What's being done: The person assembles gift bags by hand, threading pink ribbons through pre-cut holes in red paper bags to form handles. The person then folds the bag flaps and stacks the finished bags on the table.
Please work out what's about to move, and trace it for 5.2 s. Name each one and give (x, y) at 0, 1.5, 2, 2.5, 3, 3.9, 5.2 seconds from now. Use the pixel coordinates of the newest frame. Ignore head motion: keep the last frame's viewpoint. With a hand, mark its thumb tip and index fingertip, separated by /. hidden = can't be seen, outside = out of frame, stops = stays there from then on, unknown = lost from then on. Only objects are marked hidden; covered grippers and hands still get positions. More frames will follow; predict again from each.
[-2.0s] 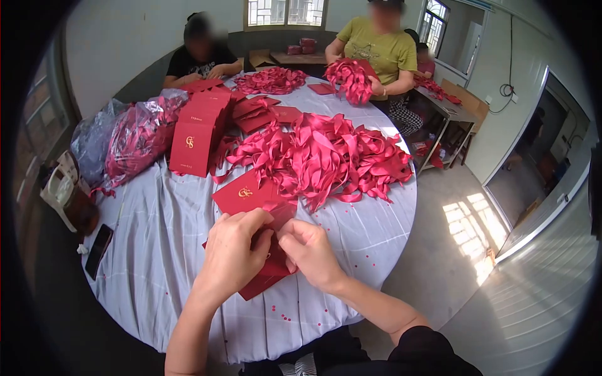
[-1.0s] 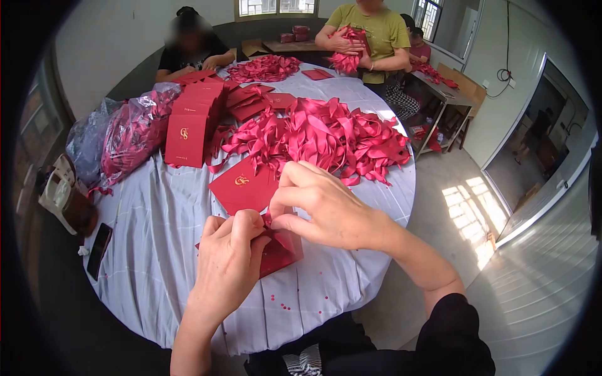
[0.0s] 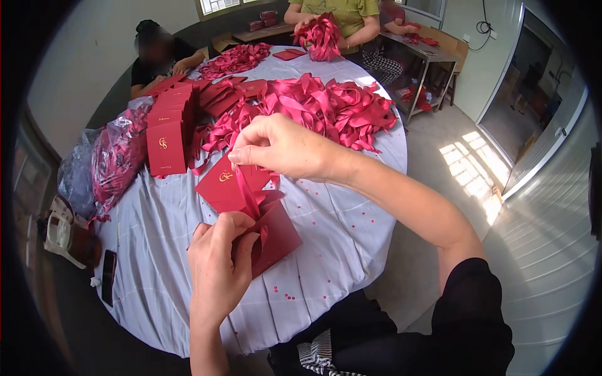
red paper gift bag: (269, 237) (268, 237) (268, 237) (268, 235) (268, 236) (265, 236) (254, 254)
pink satin ribbon: (246, 191) (249, 201) (247, 187) (254, 193) (247, 182) (240, 189) (238, 240)
left hand: (249, 233)/(246, 228) (256, 233)/(246, 231) (258, 235)/(245, 236) (260, 237)/(247, 236) (257, 238)/(249, 234) (244, 240)/(245, 228) (200, 239)/(208, 248)
right hand: (230, 161)/(237, 167) (253, 190)/(264, 212) (243, 194)/(231, 188) (244, 187)/(237, 181) (248, 166)/(239, 170) (241, 174)/(234, 180) (244, 197)/(241, 207)

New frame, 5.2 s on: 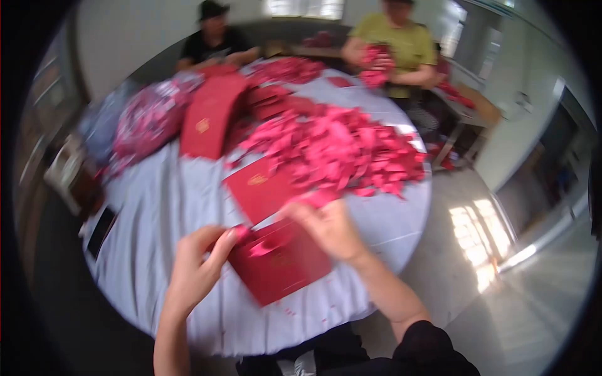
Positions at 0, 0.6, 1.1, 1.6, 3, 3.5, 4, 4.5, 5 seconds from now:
red paper gift bag: (277, 261) (281, 271) (275, 269) (276, 270) (165, 225) (152, 224) stops
red paper gift bag: (261, 188) (261, 188) (261, 188) (261, 188) (261, 188) (264, 195) (263, 200) (262, 224) (253, 214)
pink satin ribbon: (268, 244) (255, 233) (260, 241) (250, 228) (128, 208) (142, 205) stops
left hand: (231, 232)/(232, 243) (223, 211)/(228, 211) (214, 216)/(218, 216) (231, 235)/(232, 234) (171, 199)/(165, 187) (242, 189)/(232, 182) (240, 196)/(228, 192) (245, 229)/(246, 221) (234, 220)/(235, 209)
right hand: (289, 206)/(281, 214) (277, 219)/(280, 220) (283, 211)/(280, 215) (274, 217)/(280, 216) (294, 203)/(287, 202) (294, 206)/(290, 202) (290, 214)/(288, 206) (298, 220)/(293, 203) (289, 215)/(279, 199)

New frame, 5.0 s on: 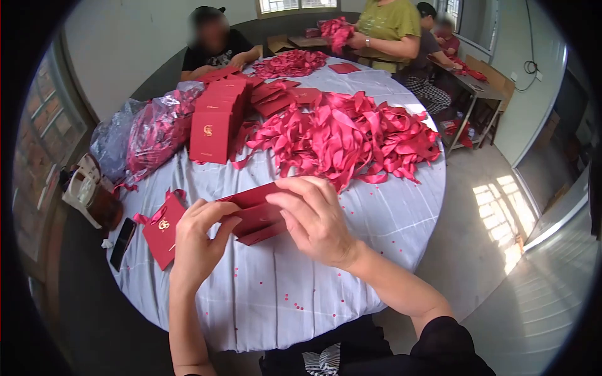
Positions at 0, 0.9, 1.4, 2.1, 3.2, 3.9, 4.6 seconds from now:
red paper gift bag: (256, 213) (253, 206) (253, 224) (260, 209) (252, 234) (254, 232) (278, 219)
pink satin ribbon: hidden hidden (245, 215) (266, 229) (278, 265) (288, 262) (248, 218)
left hand: (235, 221)/(234, 211) (215, 212)/(211, 201) (219, 215)/(224, 208) (231, 229)/(229, 215) (240, 236)/(239, 220) (249, 244)/(240, 233) (262, 243)/(253, 237)
right hand: (289, 212)/(274, 196) (299, 206)/(296, 200) (241, 213)/(243, 210) (248, 225)/(258, 223) (248, 222)/(248, 207) (245, 217)/(253, 215) (205, 154)/(210, 162)

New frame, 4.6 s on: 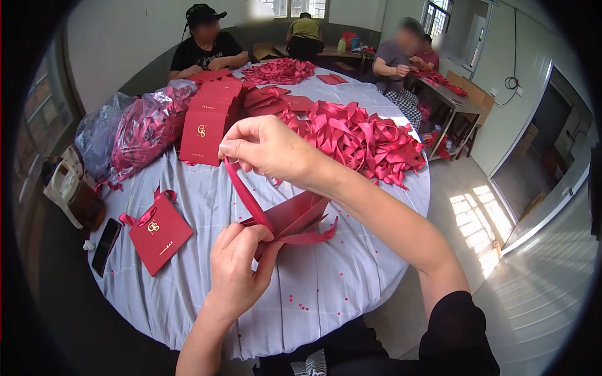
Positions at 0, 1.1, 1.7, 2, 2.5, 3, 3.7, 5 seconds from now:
red paper gift bag: (290, 218) (256, 207) (266, 207) (263, 210) (259, 220) (271, 224) (283, 215) (298, 222)
pink satin ribbon: (263, 216) (277, 224) (312, 226) (280, 231) (277, 235) (292, 239) (300, 251) (297, 209)
left hand: (275, 243)/(269, 236) (225, 217)/(223, 211) (243, 211)/(251, 195) (252, 196)/(250, 191) (244, 196)/(245, 189) (262, 205)/(263, 194) (273, 215)/(282, 198) (287, 225)/(289, 218)
right hand: (222, 148)/(225, 157) (320, 233)/(318, 231) (354, 210)/(352, 207) (304, 202)/(291, 184) (275, 204)/(272, 215) (280, 207)/(285, 218) (284, 207)/(291, 216) (283, 157)/(282, 164)

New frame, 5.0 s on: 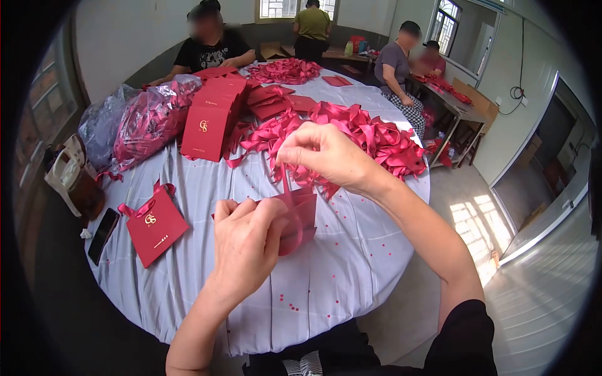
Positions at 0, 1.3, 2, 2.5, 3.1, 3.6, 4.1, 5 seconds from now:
red paper gift bag: (292, 220) (286, 216) (284, 223) (278, 245) (276, 254) (235, 218) (277, 193) (283, 229)
pink satin ribbon: (292, 207) (297, 188) (301, 200) (292, 203) (281, 206) (300, 174) (326, 133) (275, 175)
left hand: (281, 222)/(283, 215) (283, 219)/(278, 218) (286, 218)/(281, 213) (216, 183)/(214, 199) (246, 203)/(245, 211) (245, 204)/(256, 211) (210, 184)/(216, 186) (258, 218)/(267, 201)
right hand: (280, 154)/(279, 161) (285, 175)/(280, 186) (285, 189)/(283, 189) (289, 179)/(285, 184) (285, 195)/(284, 197) (267, 203)/(258, 197) (311, 170)/(310, 172) (285, 222)/(283, 203)

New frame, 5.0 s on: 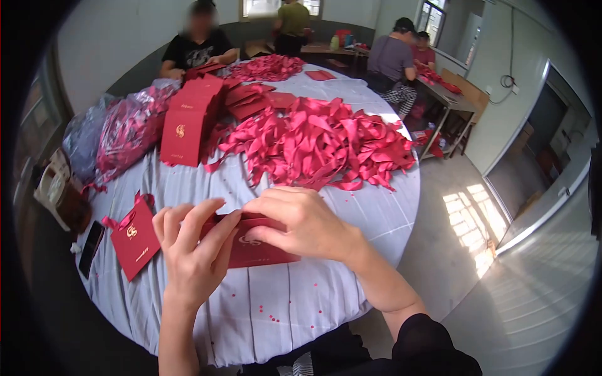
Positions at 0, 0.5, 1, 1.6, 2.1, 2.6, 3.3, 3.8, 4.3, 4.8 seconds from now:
red paper gift bag: (252, 242) (250, 249) (239, 246) (238, 238) (221, 220) (213, 218) (223, 226) (212, 209) (209, 207) (212, 259)
pink satin ribbon: (239, 183) (209, 215) (195, 226) (240, 206) (218, 178) (165, 210) (170, 218) (174, 224) (181, 226) (183, 227)
pink satin ribbon: hidden hidden hidden hidden (308, 191) (241, 233) (239, 278) (237, 283) (238, 274) (232, 273)
left hand: (225, 230)/(231, 212) (219, 239)/(220, 233) (210, 250)/(217, 244) (186, 250)/(188, 241) (177, 226)/(176, 218) (177, 227)/(174, 217) (189, 231)/(194, 224) (195, 241)/(191, 225) (203, 244)/(198, 227) (204, 249)/(192, 239)
right hand: (255, 233)/(251, 213) (251, 240)/(248, 218) (248, 245)/(243, 216) (269, 204)/(265, 188) (314, 195)/(310, 193) (226, 209)/(225, 193) (209, 231)/(216, 228) (212, 237)/(221, 234) (213, 236)/(221, 235) (209, 240)/(220, 237)

